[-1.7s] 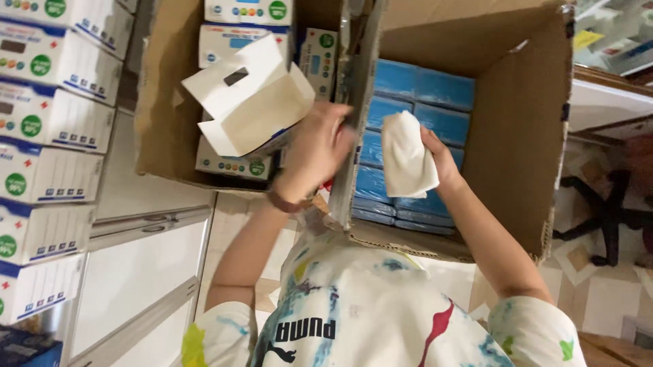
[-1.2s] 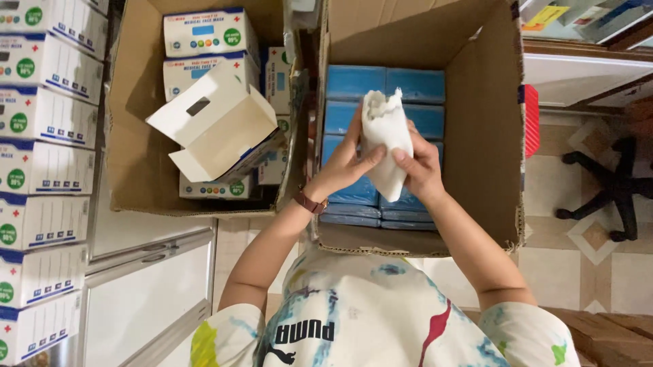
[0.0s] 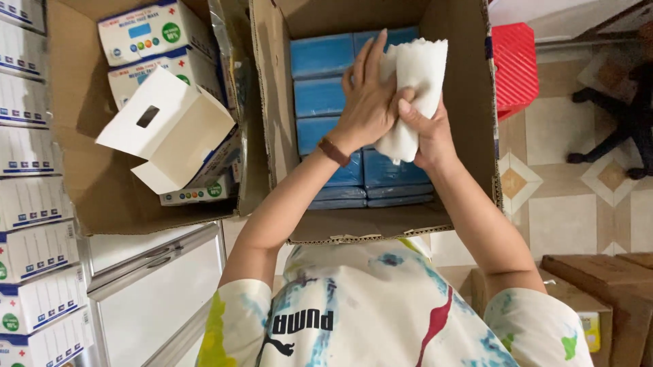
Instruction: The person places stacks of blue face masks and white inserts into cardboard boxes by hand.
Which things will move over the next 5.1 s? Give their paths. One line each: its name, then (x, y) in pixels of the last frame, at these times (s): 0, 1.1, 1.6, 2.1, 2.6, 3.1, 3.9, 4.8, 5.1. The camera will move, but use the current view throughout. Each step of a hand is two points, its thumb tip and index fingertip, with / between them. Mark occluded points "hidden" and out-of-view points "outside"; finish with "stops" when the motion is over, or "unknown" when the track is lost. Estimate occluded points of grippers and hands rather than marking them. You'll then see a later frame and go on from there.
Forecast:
white cloth with zigzag edge: (414, 97) (437, 83) (407, 101) (329, 99) (298, 105) (319, 108) (321, 97) (360, 84) (282, 154)
wrapped pack of blue masks: hidden (379, 129) (355, 76) (317, 68) (324, 68) (302, 75) (307, 73) (324, 102) (302, 93)
left hand: (409, 92)/(403, 67) (388, 161)/(393, 148) (351, 110)/(350, 79) (310, 98)/(330, 85) (274, 85)/(319, 69) (276, 86)/(307, 62) (302, 94)/(309, 67) (298, 95)/(287, 55) (272, 87)/(316, 67)
right hand: (405, 102)/(408, 77) (438, 83)/(441, 67) (418, 103)/(424, 55) (306, 139)/(332, 78) (305, 135)/(281, 102) (307, 164)/(310, 90) (330, 129)/(317, 94) (356, 111)/(364, 89) (296, 182)/(257, 175)

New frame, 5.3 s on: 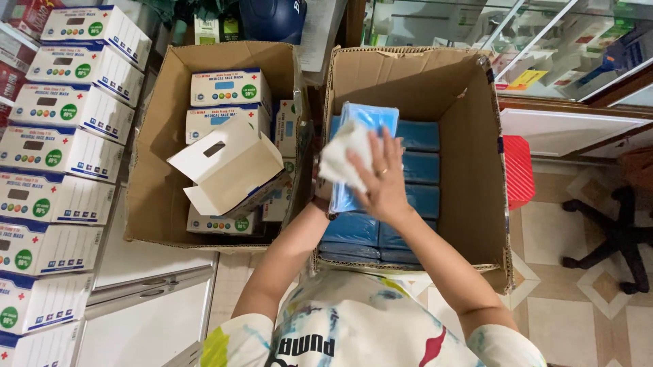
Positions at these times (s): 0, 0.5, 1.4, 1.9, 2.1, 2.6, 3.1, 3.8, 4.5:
white cloth with zigzag edge: (347, 156) (370, 156) (397, 171) (398, 173) (397, 173) (395, 173) (396, 180) (383, 167) (316, 202)
wrapped pack of blue masks: (365, 153) (351, 149) (250, 148) (267, 165) (270, 169) (276, 175) (274, 178) (256, 187) (256, 187)
left hand: (344, 142)/(370, 133) (337, 134)/(363, 124) (248, 145)/(246, 128) (262, 154)/(262, 146) (264, 159)/(266, 152) (274, 170)/(273, 165) (282, 153)/(279, 154) (366, 171)/(387, 168) (282, 197)/(304, 184)
right hand: (347, 189)/(340, 158) (370, 179)/(366, 153) (399, 175)/(399, 171) (399, 176)/(399, 174) (398, 177)/(398, 173) (396, 177)/(397, 175) (407, 172)/(399, 171) (378, 208)/(402, 156) (362, 201)/(379, 160)

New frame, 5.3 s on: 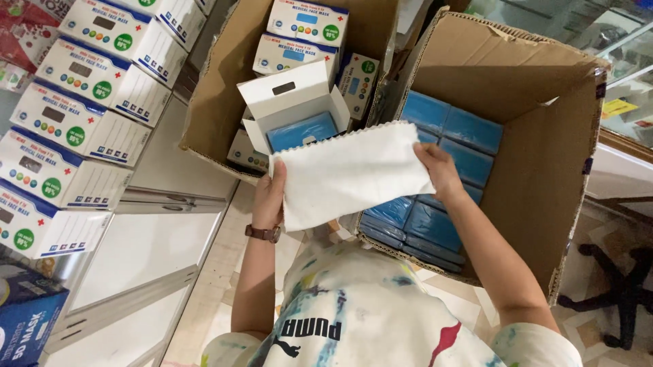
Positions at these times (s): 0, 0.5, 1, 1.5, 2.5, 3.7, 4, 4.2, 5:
white cloth with zigzag edge: (352, 173) (355, 173) (359, 179) (363, 179) (330, 195) (341, 192) (353, 174) (355, 162) (427, 164)
left hand: (279, 164)/(293, 167) (286, 185)/(287, 173) (287, 193)/(290, 181) (309, 240)/(323, 215) (298, 209)/(317, 197) (318, 197)/(340, 189) (332, 193)/(338, 177) (349, 186)/(357, 175) (411, 169)/(426, 143)
right hand: (416, 145)/(410, 151) (407, 159)/(411, 141) (447, 134)/(415, 147) (456, 177)/(418, 154) (390, 210)/(362, 177) (381, 180)/(385, 166) (386, 179)/(398, 170) (389, 183)/(398, 165) (415, 188)/(434, 141)

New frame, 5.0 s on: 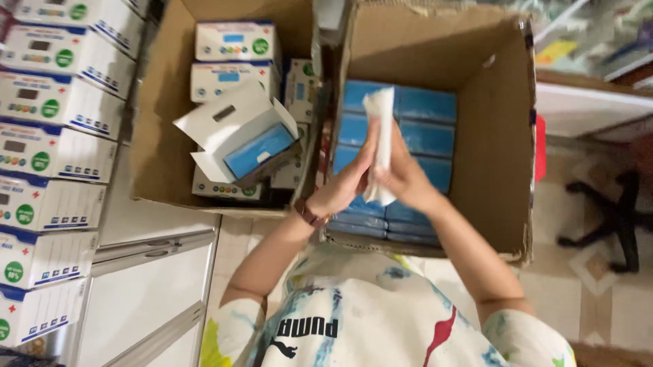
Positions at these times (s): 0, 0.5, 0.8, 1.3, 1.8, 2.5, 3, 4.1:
white cloth with zigzag edge: (381, 143) (492, 121) (508, 141) (537, 166) (532, 169) (413, 116) (370, 100) (420, 139)
wrapped pack of blue masks: (433, 173) (433, 173) (433, 173) (433, 173) (431, 169) (414, 98) (391, 103) (378, 107)
left hand: (364, 152)/(376, 122) (495, 156)/(506, 100) (504, 149)/(526, 122) (408, 171)/(413, 161) (411, 171)/(417, 158) (376, 101)/(404, 101) (347, 107)/(375, 95) (362, 112)/(376, 100)
right hand: (374, 169)/(383, 118) (517, 148)/(489, 102) (510, 154)/(497, 128) (562, 170)/(539, 151) (553, 173)/(528, 155) (394, 143)/(424, 100) (350, 136)/(353, 92) (412, 148)/(399, 116)

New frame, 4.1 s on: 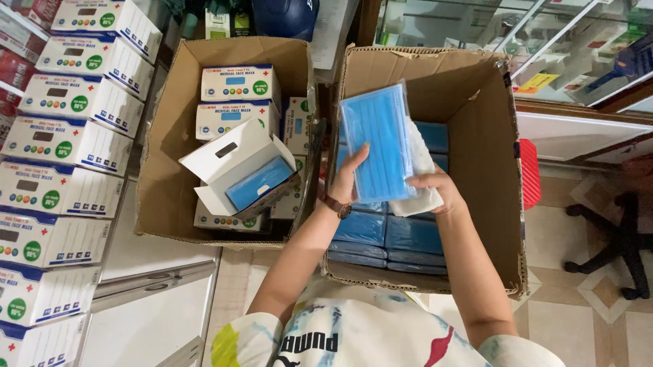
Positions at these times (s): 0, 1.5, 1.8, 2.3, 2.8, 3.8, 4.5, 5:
white cloth with zigzag edge: (418, 171) (396, 157) (408, 157) (406, 159) (408, 164) (425, 158) (476, 176) (467, 175)
wrapped pack of blue masks: (377, 145) (349, 129) (277, 125) (273, 164) (281, 175) (265, 176) (257, 180) (257, 180)
left hand: (362, 149)/(375, 136) (330, 133)/(329, 115) (261, 140)/(258, 125) (264, 163)/(260, 147) (271, 168)/(272, 157) (278, 156)/(282, 152) (377, 172)/(376, 175) (357, 183)/(362, 168)
right hand: (411, 181)/(397, 151) (393, 167)/(395, 138) (408, 158)/(413, 137) (404, 160)/(410, 138) (407, 164)/(413, 142) (426, 159)/(430, 142) (487, 178)/(490, 165) (480, 175)/(478, 164)

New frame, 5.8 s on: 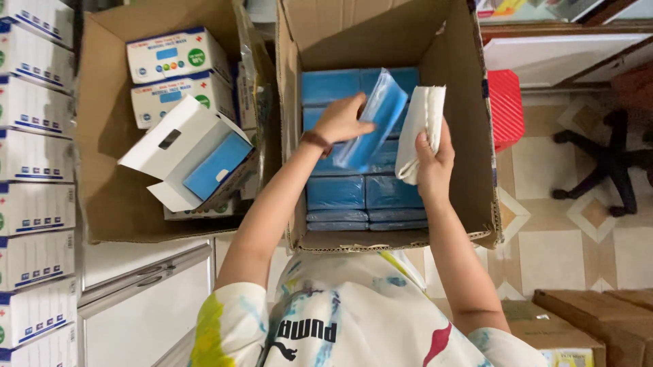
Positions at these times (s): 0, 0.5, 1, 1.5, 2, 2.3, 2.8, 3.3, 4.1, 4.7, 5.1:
white cloth with zigzag edge: (420, 133) (374, 115) (315, 155) (323, 101) (386, 107) (399, 113) (305, 167) (327, 81) (353, 152) stops
wrapped pack of blue masks: (371, 120) (329, 151) (280, 128) (303, 142) (314, 140) (337, 144) (290, 131) (296, 138) (219, 128) (174, 153) (206, 164)
left hand: (373, 128)/(365, 100) (349, 131)/(363, 115) (282, 101)/(322, 92) (287, 107)/(322, 84) (324, 120)/(345, 104) (339, 118)/(324, 78) (296, 94)/(334, 75) (307, 104)/(331, 87) (260, 91)/(273, 65) (193, 133)/(174, 116) (220, 145)/(211, 131)
right hand: (421, 133)/(432, 111) (367, 138)/(375, 102) (312, 189)/(294, 162) (297, 133)/(289, 93) (375, 108)/(387, 78) (397, 110)/(382, 97) (310, 194)/(279, 173) (316, 118)/(315, 77) (352, 161)/(358, 131) stops

